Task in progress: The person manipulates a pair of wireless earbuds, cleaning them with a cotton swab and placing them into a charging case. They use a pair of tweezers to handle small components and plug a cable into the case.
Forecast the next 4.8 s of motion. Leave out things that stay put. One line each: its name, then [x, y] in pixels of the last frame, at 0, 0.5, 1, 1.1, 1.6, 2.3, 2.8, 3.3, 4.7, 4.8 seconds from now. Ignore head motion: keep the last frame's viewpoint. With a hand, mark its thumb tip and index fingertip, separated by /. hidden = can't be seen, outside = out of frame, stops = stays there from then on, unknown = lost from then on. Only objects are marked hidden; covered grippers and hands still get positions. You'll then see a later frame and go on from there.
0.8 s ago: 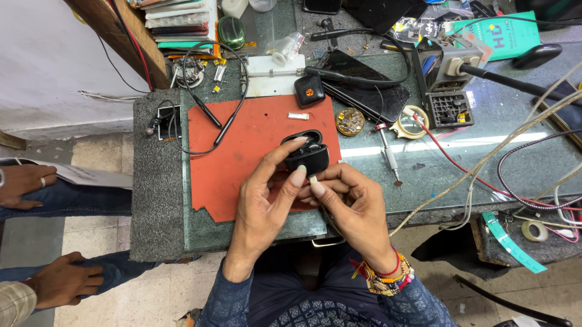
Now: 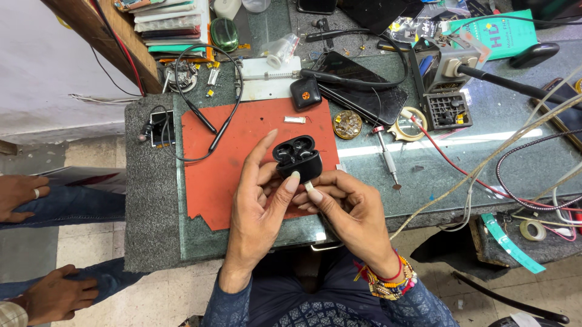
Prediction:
black earbud charging case: [299, 161] [299, 162] [298, 162] [298, 162] [298, 162] [299, 164] [246, 152] [216, 161] [213, 167] [213, 167]
left hand: [295, 178]/[274, 132] [294, 183]/[269, 133] [295, 181]/[279, 137] [295, 181]/[279, 137] [295, 180]/[279, 137] [303, 186]/[292, 146] [257, 171]/[222, 141] [226, 185]/[180, 149] [214, 208]/[203, 166] [214, 209]/[201, 168]
right hand: [314, 193]/[306, 185] [315, 193]/[304, 183] [314, 195]/[303, 185] [314, 196]/[304, 185] [315, 196]/[305, 185] [315, 194]/[305, 183] [311, 202]/[303, 172] [313, 207]/[305, 178] [423, 235]/[429, 224] [384, 205]/[388, 193]

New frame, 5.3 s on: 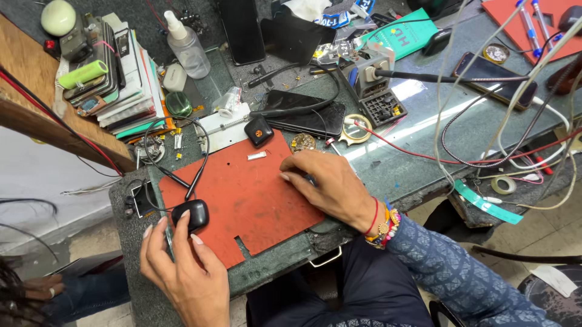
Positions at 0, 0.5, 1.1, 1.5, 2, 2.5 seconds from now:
right hand: [287, 177]/[288, 170] [286, 159]/[293, 153] [287, 67]/[292, 63] [290, 63]/[292, 61] [293, 72]/[297, 65] [275, 62]/[281, 56]

